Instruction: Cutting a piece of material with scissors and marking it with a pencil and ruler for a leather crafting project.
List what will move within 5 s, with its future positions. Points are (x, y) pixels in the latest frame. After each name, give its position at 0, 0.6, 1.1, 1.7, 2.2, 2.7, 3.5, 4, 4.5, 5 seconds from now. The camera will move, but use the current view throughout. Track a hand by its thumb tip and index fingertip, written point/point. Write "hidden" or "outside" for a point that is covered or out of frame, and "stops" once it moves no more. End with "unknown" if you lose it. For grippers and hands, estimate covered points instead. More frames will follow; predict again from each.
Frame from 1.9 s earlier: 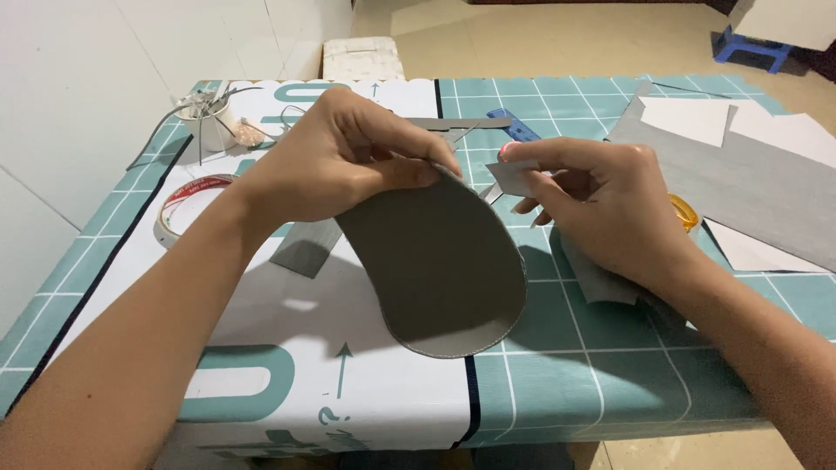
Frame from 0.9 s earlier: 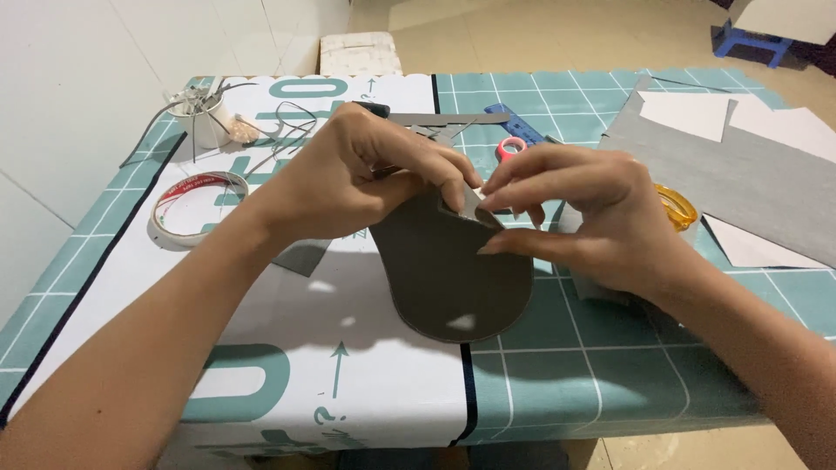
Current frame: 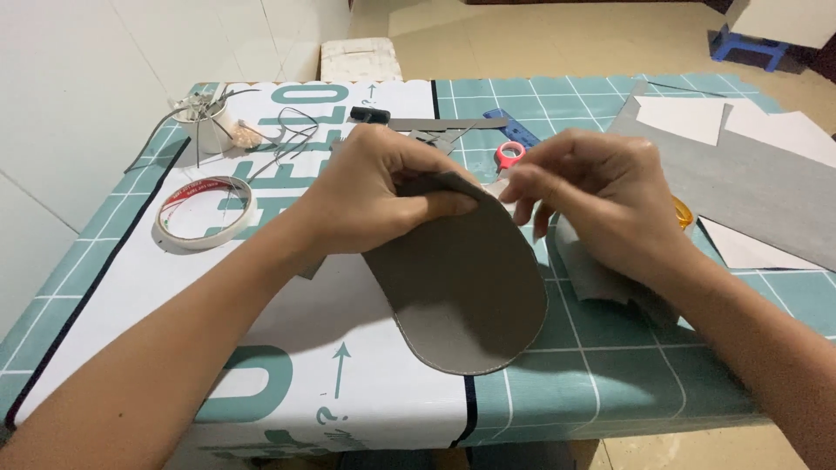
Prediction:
gray leather pouch with pompom: (457, 272) (448, 262) (451, 244) (432, 233) (430, 223) (426, 232) (422, 239) (425, 211) (409, 190) (410, 192)
orange-handled scissors: (681, 211) (681, 211) (611, 148) (508, 168) (512, 167) stops
left hand: (468, 200)/(484, 193) (454, 187)/(470, 177) (449, 160)/(449, 169) (424, 151)/(442, 135) (423, 148)/(435, 135) (424, 154)/(427, 146) (424, 162)/(432, 148) (410, 140)/(419, 127) (392, 112)/(395, 114) (395, 111)/(393, 120)
right hand: (516, 175)/(509, 180) (627, 190)/(615, 164) (632, 177)/(623, 155) (544, 210)/(506, 149) (539, 202)/(510, 147) (552, 165)/(514, 138) (544, 175)/(511, 142) (536, 202)/(507, 151) (537, 205)/(505, 155) (534, 185)/(518, 143)

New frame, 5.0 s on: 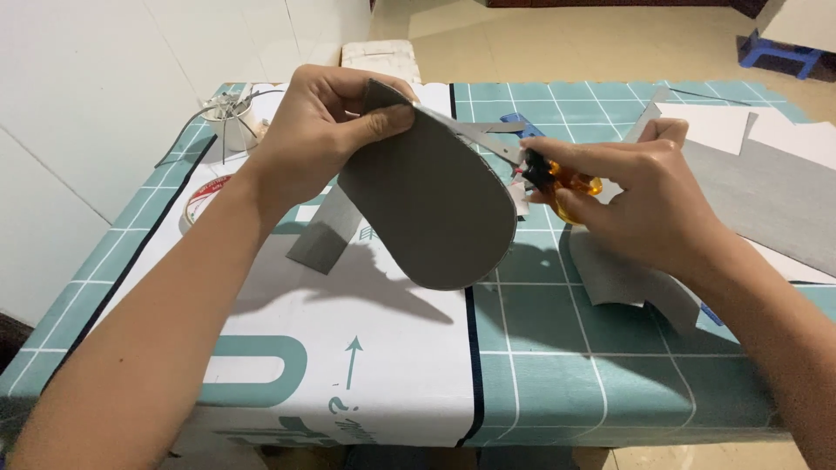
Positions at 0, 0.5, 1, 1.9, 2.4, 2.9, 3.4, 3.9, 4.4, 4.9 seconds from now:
gray leather pouch with pompom: (427, 193) (392, 249) (409, 115) (526, 201) (516, 206) (517, 210) (515, 223) (516, 228) (519, 230) (580, 134)
orange-handled scissors: (533, 170) (635, 176) (666, 190) stops
left hand: (415, 115)/(413, 124) (429, 163)/(441, 166) (332, 50)/(353, 34) (488, 175)/(510, 141) (457, 173)/(491, 172) (493, 166)/(495, 141) (489, 189)/(503, 166) (492, 172)/(508, 172) (494, 190)/(511, 165) (403, 133)/(410, 133)
right hand: (549, 190)/(534, 148) (646, 189)/(631, 165) (611, 178)/(599, 139) (545, 178)/(534, 160) (551, 178)/(523, 132) (543, 172)/(541, 137) (538, 185)/(540, 173) (537, 182)/(523, 159) (533, 183)/(527, 174) (618, 102)/(624, 93)

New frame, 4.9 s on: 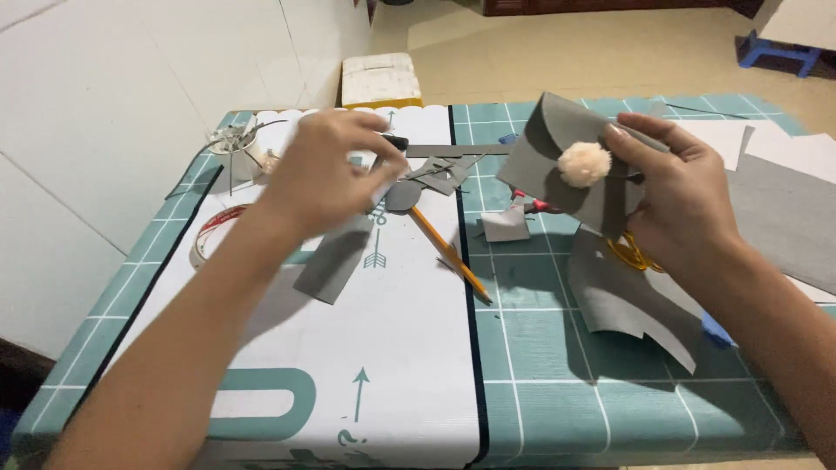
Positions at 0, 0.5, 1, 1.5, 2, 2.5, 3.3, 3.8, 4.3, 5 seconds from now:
gray leather pouch with pompom: (575, 163) (597, 196) stops
small pale square scrap: (504, 226) (504, 226) (504, 226) (504, 226) (509, 220) hidden hidden hidden hidden (556, 181)
orange pencil: (449, 253) (471, 228) (547, 191) (530, 231) (520, 241) (518, 235) (570, 169) (577, 177) (594, 169) (581, 183)
gray leather offcuts with cutouts: (444, 174) (444, 174) (444, 174) (448, 173) (460, 200) (459, 304) (459, 304) (459, 304) (459, 304) (445, 340)
left hand: (403, 165)/(410, 164) (438, 221)/(439, 220) (480, 204)/(485, 200) (448, 195)/(452, 158) (454, 224)/(463, 215) (474, 161)/(473, 151) (487, 204)/(470, 246) (516, 225)/(498, 209) (507, 220)/(528, 216) (472, 274)/(435, 312)
right hand: (611, 129)/(617, 119) (600, 160)/(608, 138) (511, 229)/(489, 176) (528, 246)/(493, 216) (539, 241)/(493, 208) (531, 247)/(514, 210) (569, 185)/(569, 174) (571, 190)/(572, 176) (595, 184)/(585, 174) (578, 195)/(564, 182)

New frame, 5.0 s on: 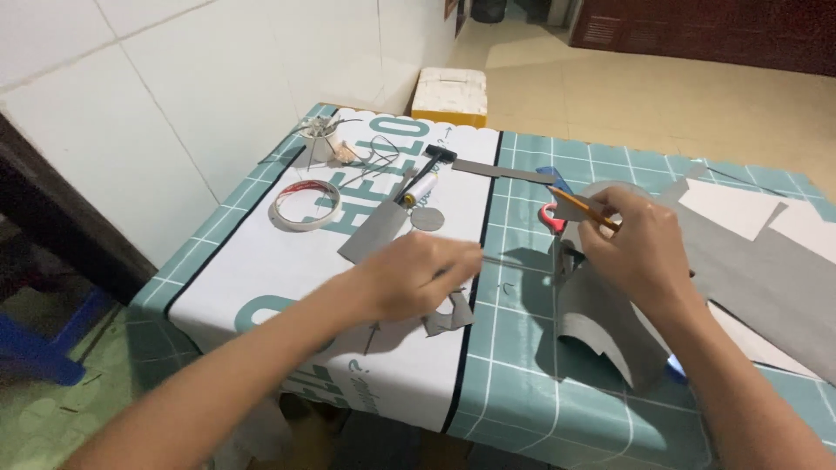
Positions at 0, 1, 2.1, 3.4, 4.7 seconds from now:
orange pencil: (596, 215) (595, 216) (591, 215) (622, 200) hidden
gray leather offcuts with cutouts: (448, 312) hidden hidden hidden (257, 201)
left hand: (478, 263)/(444, 287) (366, 332)/(395, 283) (273, 209)/(275, 184) (376, 129)/(351, 159) (485, 211)/(475, 187)
right hand: (591, 225)/(582, 212) (593, 227)/(588, 216) (593, 229)/(580, 213) (623, 211)/(617, 191) (669, 207)/(670, 202)

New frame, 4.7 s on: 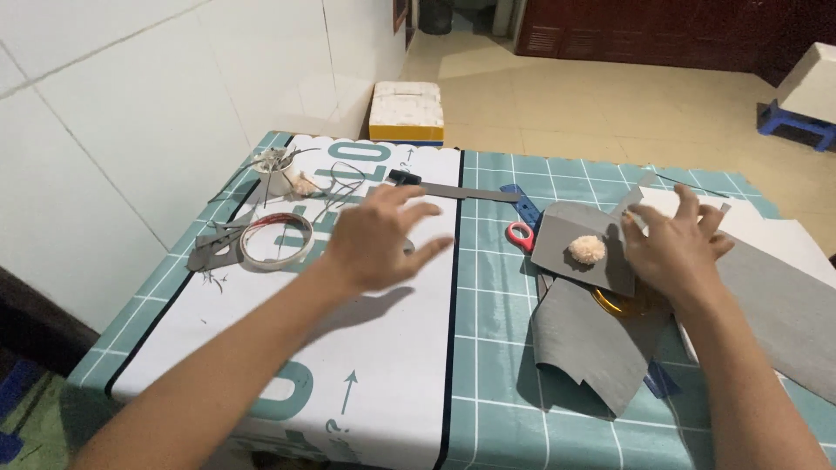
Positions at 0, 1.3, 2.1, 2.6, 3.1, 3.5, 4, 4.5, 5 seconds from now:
gray leather pouch with pompom: (585, 245) (561, 246) (546, 253) (549, 252) (547, 249) (554, 244) (484, 258) (419, 328) (419, 345)
orange pencil: hidden hidden (619, 232) (616, 229) (627, 234) (703, 283) (703, 283) (634, 237) (620, 204)
wide gray leather strip: hidden (319, 265) (337, 226) stops
left hand: (454, 242)/(441, 217) (352, 264)/(324, 251) (343, 221)/(329, 223) (331, 165)/(330, 170) (351, 182)/(349, 183) (363, 184)/(361, 184) (439, 240)/(459, 221) (409, 306)/(375, 306) (406, 214)/(333, 230)
right hand: (625, 220)/(626, 214) (590, 224)/(621, 227) (589, 228)/(619, 238) (616, 223)/(616, 209) (582, 231)/(609, 228) (579, 230)/(617, 245) (526, 234)/(530, 224) (628, 240)/(651, 247) (629, 208)/(633, 213)

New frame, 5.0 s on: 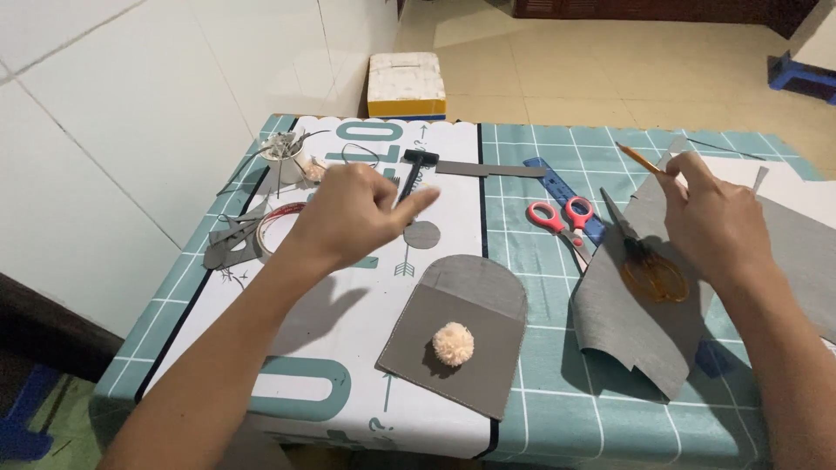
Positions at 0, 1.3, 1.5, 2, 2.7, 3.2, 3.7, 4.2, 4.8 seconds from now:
gray leather pouch with pompom: (457, 334) (489, 287) stops
orange pencil: (660, 174) (561, 192) (539, 203) (516, 221) (606, 157) (652, 197) (653, 195) (653, 184) (653, 184)
white tape roll: (281, 230) (281, 230) (281, 230) (281, 230) (281, 230) (290, 237) (293, 197) (447, 210) (487, 209)
red-handled scissors: (568, 227) (568, 227) (568, 227) (568, 227) (568, 227) (568, 227) (568, 227) (559, 210) (611, 183)
left hand: (435, 196)/(359, 218) (470, 262)/(490, 257) (458, 259)/(484, 249) (447, 277)/(484, 263) (464, 271)/(479, 257) (324, 218)/(317, 224) (305, 197)/(299, 217) (453, 228)/(465, 191) (481, 237)/(475, 221)
right hand: (667, 177)/(669, 182) (545, 264)/(531, 244) (520, 277)/(500, 249) (508, 302)/(493, 281) (588, 221)/(581, 193) (632, 204)/(647, 208) (616, 208)/(640, 185) (591, 231)/(540, 212) (593, 182)/(580, 193)

